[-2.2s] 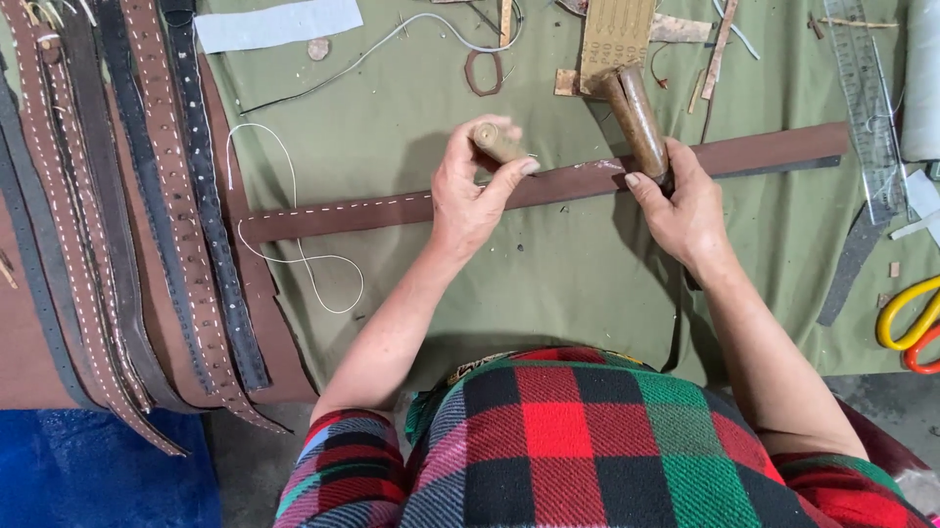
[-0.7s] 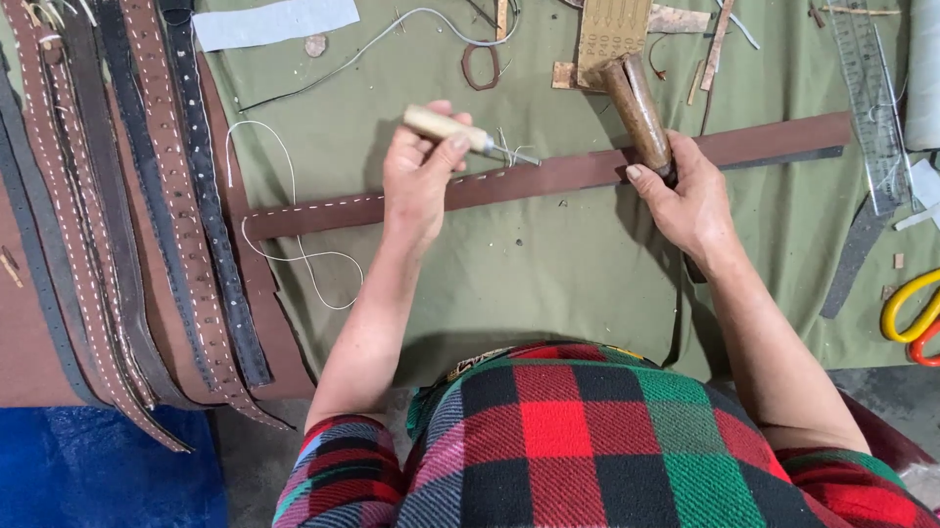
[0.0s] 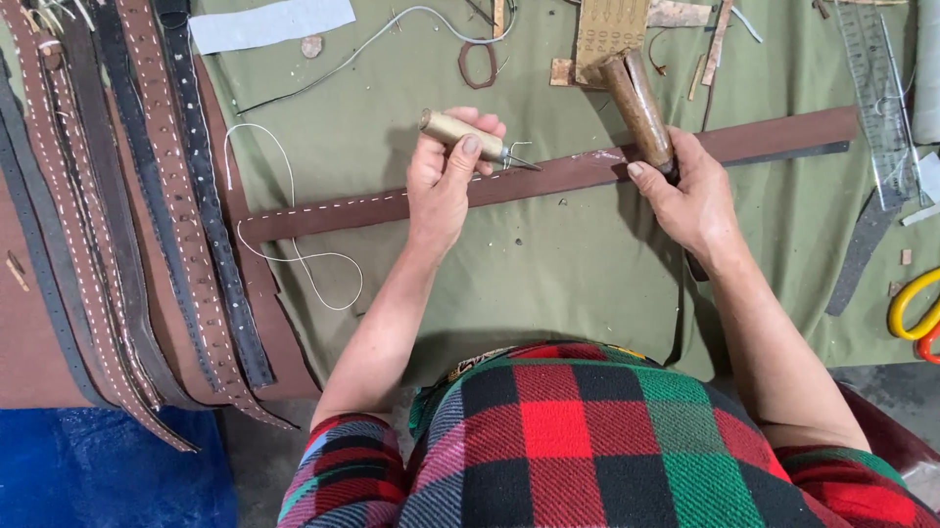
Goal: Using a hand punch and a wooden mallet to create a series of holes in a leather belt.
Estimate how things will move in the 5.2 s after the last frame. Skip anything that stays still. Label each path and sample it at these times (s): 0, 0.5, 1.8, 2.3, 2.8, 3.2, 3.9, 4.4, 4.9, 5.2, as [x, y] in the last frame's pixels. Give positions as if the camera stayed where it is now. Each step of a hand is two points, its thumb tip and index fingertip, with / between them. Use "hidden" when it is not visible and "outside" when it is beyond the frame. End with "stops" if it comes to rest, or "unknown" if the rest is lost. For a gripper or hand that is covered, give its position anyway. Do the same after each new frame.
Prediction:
wooden-handled hand punch: [473, 141] [478, 141] [550, 150] [559, 149] [547, 148] [518, 137] [485, 159] [477, 164] [507, 219] [499, 184]
wooden mallet: [652, 136] [653, 138] [669, 125] [842, 73] [669, 108] [653, 127] [682, 119] [839, 80] [849, 84] [862, 91]
partly stitched brown leather belt: [554, 175] [554, 175] [554, 175] [554, 175] [554, 175] [554, 175] [554, 175] [566, 155] stops
left hand: [471, 136]/[472, 115] [480, 138]/[478, 114] [562, 165]/[557, 132] [568, 167]/[567, 141] [550, 172]/[560, 124] [550, 160]/[521, 124] [509, 161]/[508, 144] [509, 165]/[502, 142] [545, 178]/[539, 171] [544, 171]/[538, 175]
right hand: [635, 163]/[655, 138] [636, 164]/[655, 138] [686, 193]/[715, 93] [790, 200]/[805, 113] [665, 158]/[686, 95] [637, 159]/[660, 127] [666, 158]/[690, 129] [814, 133]/[851, 85] [819, 128]/[846, 102] [820, 128]/[849, 104]

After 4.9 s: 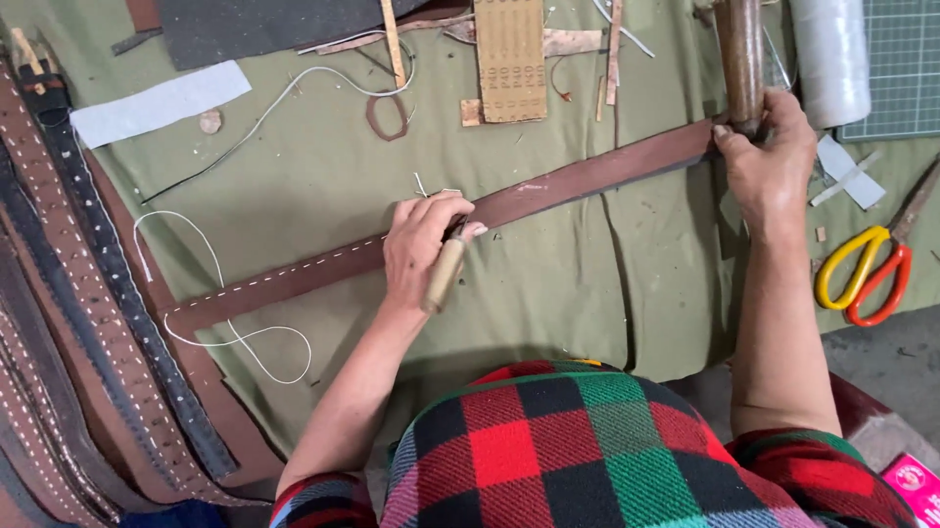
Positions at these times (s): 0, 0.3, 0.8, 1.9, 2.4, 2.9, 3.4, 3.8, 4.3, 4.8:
wooden-handled hand punch: [446, 267] [433, 232] [419, 244] [358, 201] [422, 184] [441, 202] [433, 202] [404, 159] [442, 160] [448, 161]
wooden mallet: [745, 85] [757, 90] [822, 77] [752, 85] [789, 80] [671, 111] [580, 151] [577, 152] stops
left hand: [476, 222]/[470, 214] [475, 213]/[470, 217] [471, 213]/[472, 227] [425, 197]/[432, 203] [457, 214]/[458, 202] [475, 229]/[477, 230] [480, 230]/[487, 229] [460, 203]/[457, 186] [481, 197]/[477, 187] [484, 195]/[480, 183]
right hand: [726, 128]/[745, 101] [728, 128]/[748, 103] [791, 120]/[820, 91] [747, 132]/[753, 112] [771, 133]/[780, 106] [665, 159]/[676, 132] [579, 185]/[597, 157] stops

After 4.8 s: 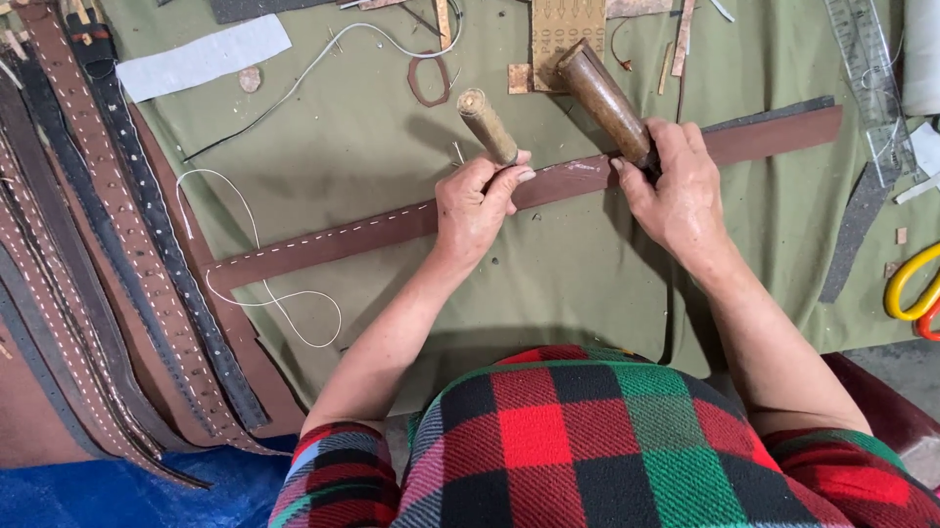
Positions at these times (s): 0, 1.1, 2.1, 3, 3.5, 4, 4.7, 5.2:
wooden-handled hand punch: [491, 131] [520, 152] [539, 164] [528, 176] [518, 202] [512, 190] [483, 162] [482, 176]
wooden mallet: [626, 129] [630, 125] [556, 160] [557, 164] [555, 193] [662, 111] [646, 108] [646, 106]
left hand: [526, 169]/[523, 155] [529, 175]/[516, 186] [525, 180]/[512, 191] [547, 202]/[510, 147] [545, 201]/[537, 184] [515, 206]/[526, 168] [528, 175]/[489, 151] [512, 189]/[483, 159]
right hand: [623, 166]/[646, 131] [624, 163]/[653, 121] [592, 218]/[594, 136] [589, 225]/[596, 136] [629, 237]/[625, 157] [653, 152]/[666, 116] [620, 148]/[661, 106] [621, 146]/[662, 106]

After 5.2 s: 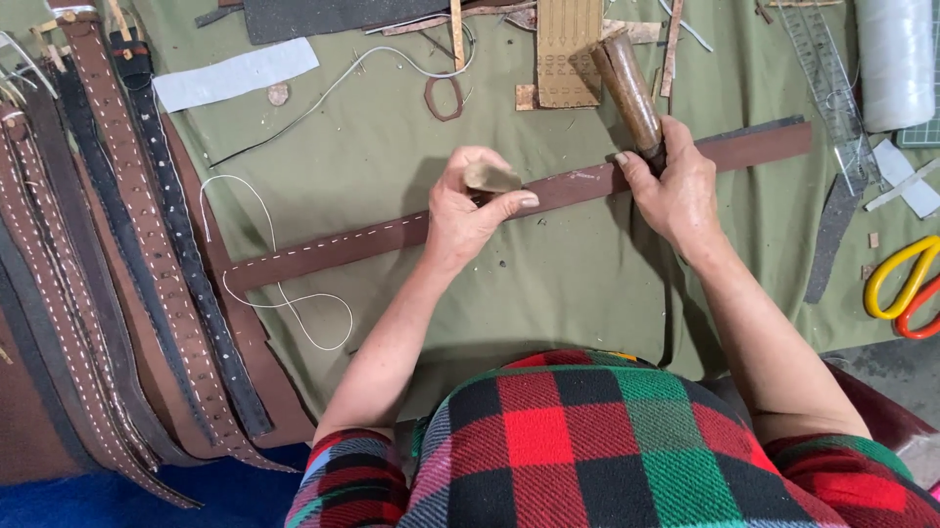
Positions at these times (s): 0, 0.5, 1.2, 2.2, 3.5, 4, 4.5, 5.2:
wooden-handled hand punch: [495, 179] [492, 183] [427, 159] [466, 164] [540, 166] [541, 170] [534, 169] [523, 168]
wooden mallet: [640, 122] [641, 120] [640, 120] [642, 120] [753, 121] [603, 155] [562, 166] [649, 119]
left hand: [523, 191]/[497, 164] [528, 190]/[505, 165] [463, 169]/[442, 147] [503, 177]/[488, 151] [551, 188]/[542, 170] [552, 186]/[540, 170] [550, 193]/[538, 193] [541, 192]/[531, 154]
right hand: [620, 157]/[655, 122] [621, 157]/[655, 124] [623, 155]/[656, 127] [626, 154]/[655, 128] [730, 212]/[728, 136] [734, 168]/[736, 178] [603, 223]/[602, 145] [640, 157]/[668, 127]

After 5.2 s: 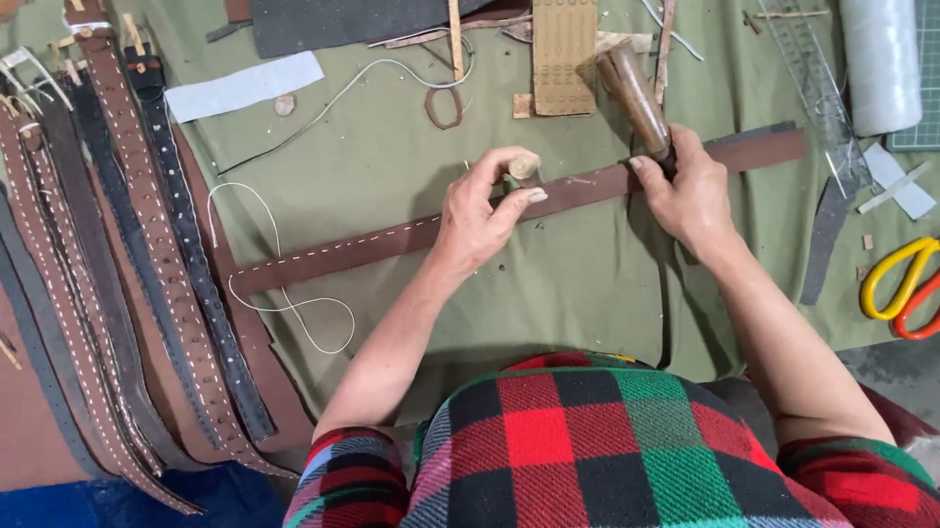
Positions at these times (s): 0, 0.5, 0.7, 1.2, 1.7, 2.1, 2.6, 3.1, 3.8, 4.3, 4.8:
wooden-handled hand punch: [523, 170] [509, 166] [491, 166] [515, 187] [488, 189] [500, 175] [500, 114] [510, 105] [512, 207] [490, 191] [483, 183]
wooden mallet: [646, 123] [644, 128] [643, 128] [643, 127] [643, 128] [641, 128] [644, 130] [645, 130] [607, 196] [594, 228] [597, 226]
left hand: [541, 194]/[531, 156] [544, 176]/[504, 160] [532, 173]/[485, 154] [536, 201]/[535, 149] [533, 190]/[504, 177] [524, 195]/[513, 175] [506, 135]/[462, 117] [525, 104]/[484, 72] [531, 214]/[528, 186] [516, 202]/[507, 189] [495, 189]/[480, 157]
right hand: [638, 160]/[665, 132] [630, 165]/[661, 133] [629, 165]/[660, 133] [629, 165]/[660, 133] [629, 166]/[660, 135] [629, 166]/[659, 134] [632, 165]/[661, 134] [636, 165]/[660, 134] [620, 238]/[626, 186] [616, 262]/[613, 218] [614, 256]/[612, 210]

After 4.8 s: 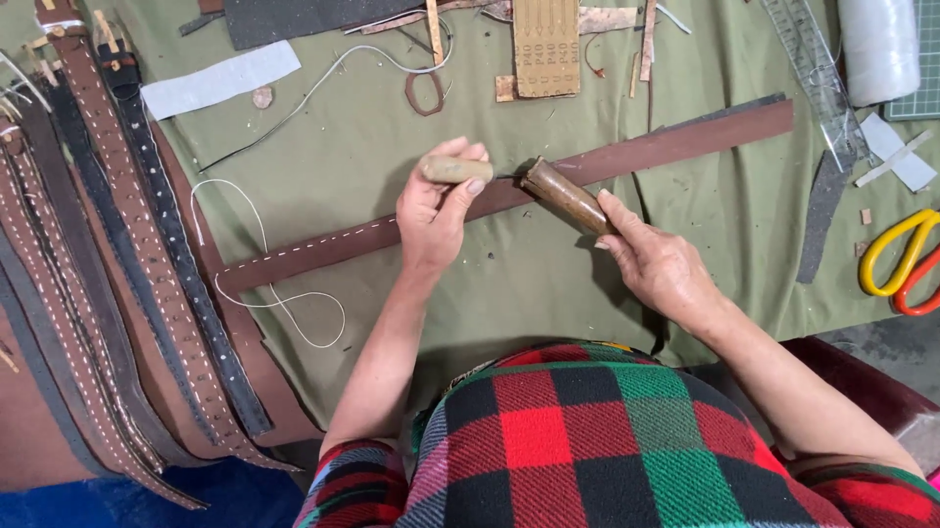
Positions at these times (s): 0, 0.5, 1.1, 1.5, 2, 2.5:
wooden-handled hand punch: [464, 172] [490, 170] [454, 163] [495, 188] [428, 159] [457, 168]
wooden mallet: [586, 211] [588, 207] [587, 205] [579, 206] [586, 201] [658, 65]
left hand: [477, 177]/[461, 144] [521, 181]/[498, 140] [461, 167]/[442, 140] [527, 194]/[502, 163] [426, 155]/[411, 129] [479, 183]/[467, 141]
right hand: [604, 241]/[601, 194] [602, 243]/[606, 196] [599, 238]/[602, 190] [593, 241]/[597, 194] [597, 231]/[602, 184] [666, 109]/[684, 56]

